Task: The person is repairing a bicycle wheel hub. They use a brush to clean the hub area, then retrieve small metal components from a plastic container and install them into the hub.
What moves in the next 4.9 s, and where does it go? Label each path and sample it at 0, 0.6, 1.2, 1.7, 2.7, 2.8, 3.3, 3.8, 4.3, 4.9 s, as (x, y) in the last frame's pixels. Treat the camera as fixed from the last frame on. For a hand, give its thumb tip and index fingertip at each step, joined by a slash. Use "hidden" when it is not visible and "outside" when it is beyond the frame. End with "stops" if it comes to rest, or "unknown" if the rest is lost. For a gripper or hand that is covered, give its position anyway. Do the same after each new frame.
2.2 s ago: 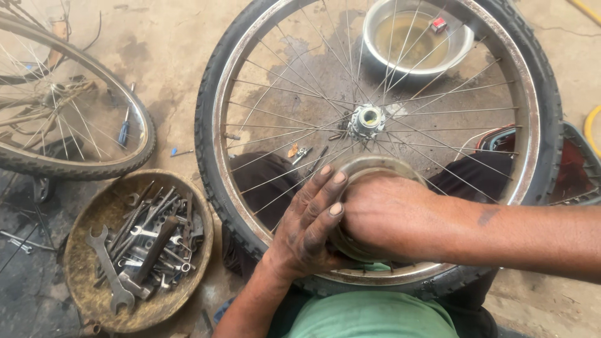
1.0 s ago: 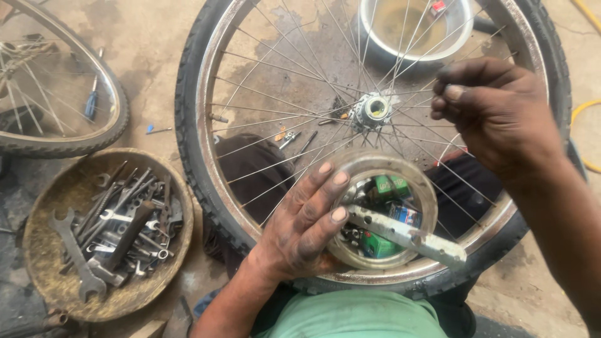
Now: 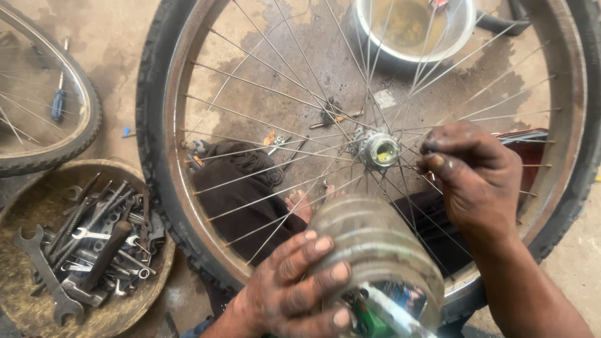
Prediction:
clear ribbed plastic jar of parts: (376, 268) (377, 267) (376, 268) (375, 268) (373, 265) (373, 267) (385, 275) (387, 284) (390, 284) (386, 299)
flat white metal strip: (399, 315) hidden hidden hidden (387, 311) (387, 313) (415, 331) (389, 307) (379, 309) (368, 311)
left hand: (348, 310)/(348, 312) (348, 309)/(358, 308) (350, 308)/(358, 302) (348, 310)/(361, 320) (348, 306)/(353, 310) (348, 309)/(355, 312) (351, 304)/(348, 284) (370, 337)/(349, 284) outside/(357, 293) (363, 337)/(347, 289)
right hand: (432, 159)/(437, 153) (423, 176)/(428, 165) (393, 171)/(393, 156) (406, 171)/(395, 160) (408, 169)/(401, 158) (411, 165)/(402, 156) (435, 151)/(427, 151) outside/(413, 305) (372, 311)/(359, 283) (427, 331)/(424, 296)

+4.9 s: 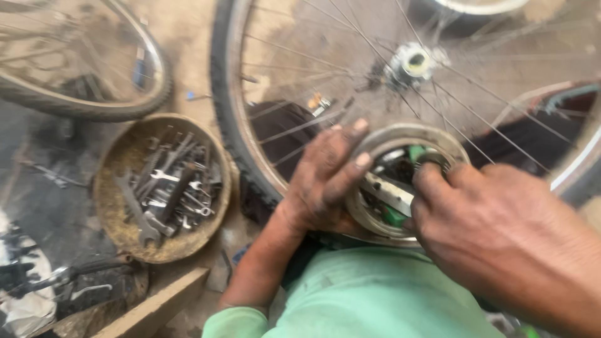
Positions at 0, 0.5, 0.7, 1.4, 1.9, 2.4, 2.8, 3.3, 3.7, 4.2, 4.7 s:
clear ribbed plastic jar of parts: (408, 183) (419, 166) (418, 169) (418, 164) (413, 168) (404, 171) (415, 162) (425, 157) (426, 152) (417, 150) (413, 150)
left hand: (388, 230)/(365, 160) (398, 228)/(375, 146) (401, 231)/(380, 147) (411, 238)/(382, 147) (408, 229)/(379, 153) (400, 215)/(371, 144) (409, 215)/(376, 140) (412, 224)/(385, 138) (416, 224)/(394, 136) (416, 235)/(390, 141) (413, 231)/(391, 142)
right hand: (456, 232)/(456, 202) (396, 196)/(401, 191) (389, 194)/(388, 185) (390, 191)/(384, 187) (400, 200)/(398, 196) (434, 180)/(423, 150) (452, 199)/(432, 152) (408, 204)/(404, 185) (410, 192)/(413, 182) (399, 190)/(396, 183) (423, 193)/(412, 191)

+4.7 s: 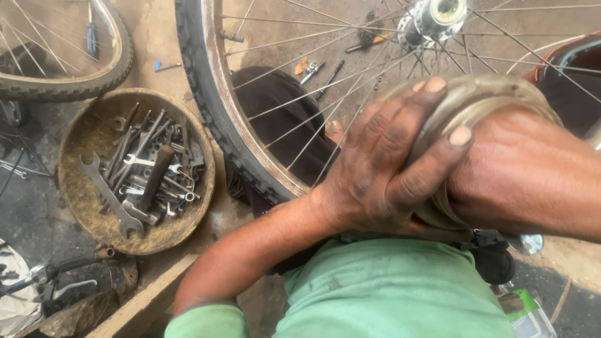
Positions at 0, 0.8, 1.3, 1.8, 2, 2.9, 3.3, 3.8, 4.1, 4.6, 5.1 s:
clear ribbed plastic jar of parts: (470, 146) (492, 153) (507, 166) (497, 178) (497, 182) (498, 174) (527, 206) stops
flat white metal strip: hidden hidden hidden hidden hidden (521, 213) (562, 245) stops
dark magnet covered in ball bearings: hidden hidden hidden hidden hidden (497, 132) (500, 139) (486, 122) (487, 130) (466, 123) (478, 124)
left hand: (460, 238)/(459, 141) (466, 237)/(464, 147) (470, 233)/(464, 149) (460, 242)/(457, 155) (461, 242)/(458, 156) (444, 252)/(438, 127) (501, 180)/(491, 115) (483, 135)/(460, 131) (492, 154)/(475, 138) (456, 134)/(460, 125) (486, 160)/(471, 130)
right hand: (455, 187)/(441, 185) (436, 190)/(424, 181) (429, 191)/(420, 187) (431, 186)/(425, 181) (433, 187)/(421, 177) (541, 143)/(510, 138) (546, 148)/(510, 148) (517, 152)/(508, 114) (513, 152)/(526, 113) outside (495, 142)/(513, 113)

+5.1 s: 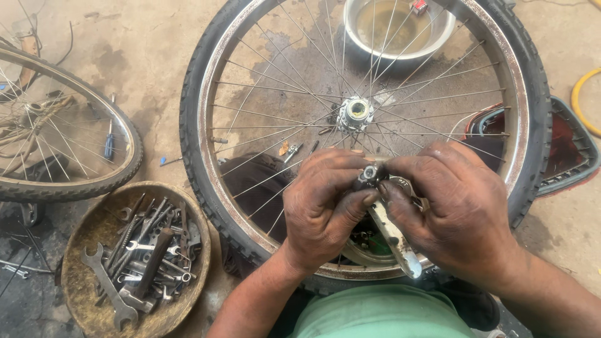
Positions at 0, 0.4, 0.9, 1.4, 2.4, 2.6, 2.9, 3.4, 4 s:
dark magnet covered in ball bearings: (372, 176) (368, 175) (368, 177) (361, 185) (372, 195) (369, 188) (360, 184) (369, 185) (368, 180)
left hand: (377, 198)/(368, 180) (366, 195)/(365, 181) (361, 195)/(363, 185) (353, 199)/(362, 178) (370, 235)/(359, 171) (368, 221)/(354, 164) (359, 194)/(355, 168) (367, 198)/(368, 174) (361, 195)/(364, 168)
right hand: (389, 186)/(391, 166) (393, 179)/(388, 167) (393, 182)/(392, 172) (394, 195)/(389, 170) (394, 209)/(394, 198) (389, 202)/(389, 198) (382, 196)/(386, 192) (380, 190)/(387, 175) (387, 191)/(387, 178)

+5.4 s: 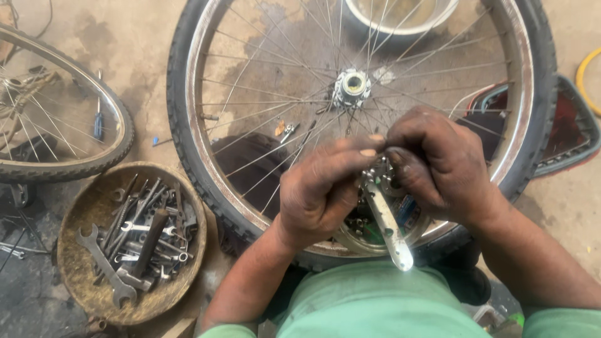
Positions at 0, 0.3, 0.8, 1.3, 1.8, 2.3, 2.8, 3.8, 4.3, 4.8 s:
clear ribbed plastic jar of parts: (380, 202) (380, 202) (380, 202) (380, 202) (380, 202) (380, 202) (380, 202) (380, 202) (366, 216) (366, 218)
flat white metal strip: (389, 226) (389, 226) (389, 226) (389, 226) (389, 226) (389, 226) (389, 226) (389, 226) (376, 242) (373, 242)
dark magnet covered in ball bearings: (377, 171) (372, 172) (370, 167) (365, 164) (349, 144) (374, 193) (345, 214) (344, 216) (352, 206) (357, 204)
few small steel ball bearings: hidden (394, 144) (389, 154) (405, 171) (425, 191) hidden hidden hidden hidden (447, 89)
left hand: (362, 173)/(367, 155) (364, 173)/(368, 155) (363, 169)/(366, 151) (358, 167)/(361, 150) (340, 154)/(341, 131) (363, 198)/(378, 175) (390, 226)/(380, 186) (360, 220)/(360, 187) (383, 266)/(359, 234) (380, 259)/(350, 236)
right hand: (393, 153)/(399, 146) (409, 145)/(397, 138) (398, 160)/(386, 151) (420, 159)/(403, 145) (438, 205)/(436, 187) (422, 196)/(420, 178) (418, 197)/(416, 185) (409, 215)/(402, 203) (497, 107)/(469, 145) (536, 53)/(462, 44)

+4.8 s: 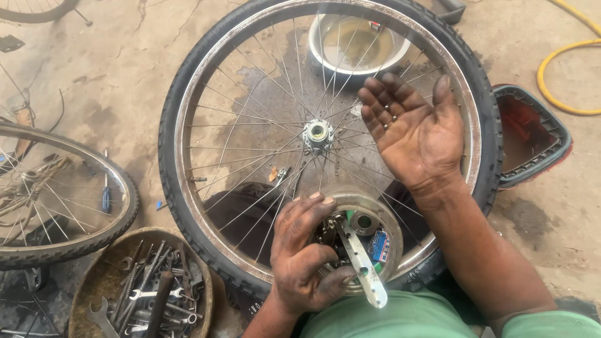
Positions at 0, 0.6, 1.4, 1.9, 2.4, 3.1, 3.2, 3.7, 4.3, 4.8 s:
clear ribbed plastic jar of parts: (355, 242) (345, 241) (67, 299) (176, 309) outside outside hidden hidden hidden hidden
few small steel ball bearings: (390, 116) (374, 128) hidden hidden hidden hidden hidden hidden hidden hidden
left hand: (357, 275)/(332, 259) (361, 297)/(325, 249) (58, 312)/(39, 322) (196, 319)/(171, 323) outside (181, 297)/(168, 297) (194, 243)/(179, 241) (332, 147)/(306, 117) (331, 165)/(312, 108) (329, 159)/(310, 110)
right hand: (448, 76)/(389, 81) (386, 102)/(372, 96) unknown

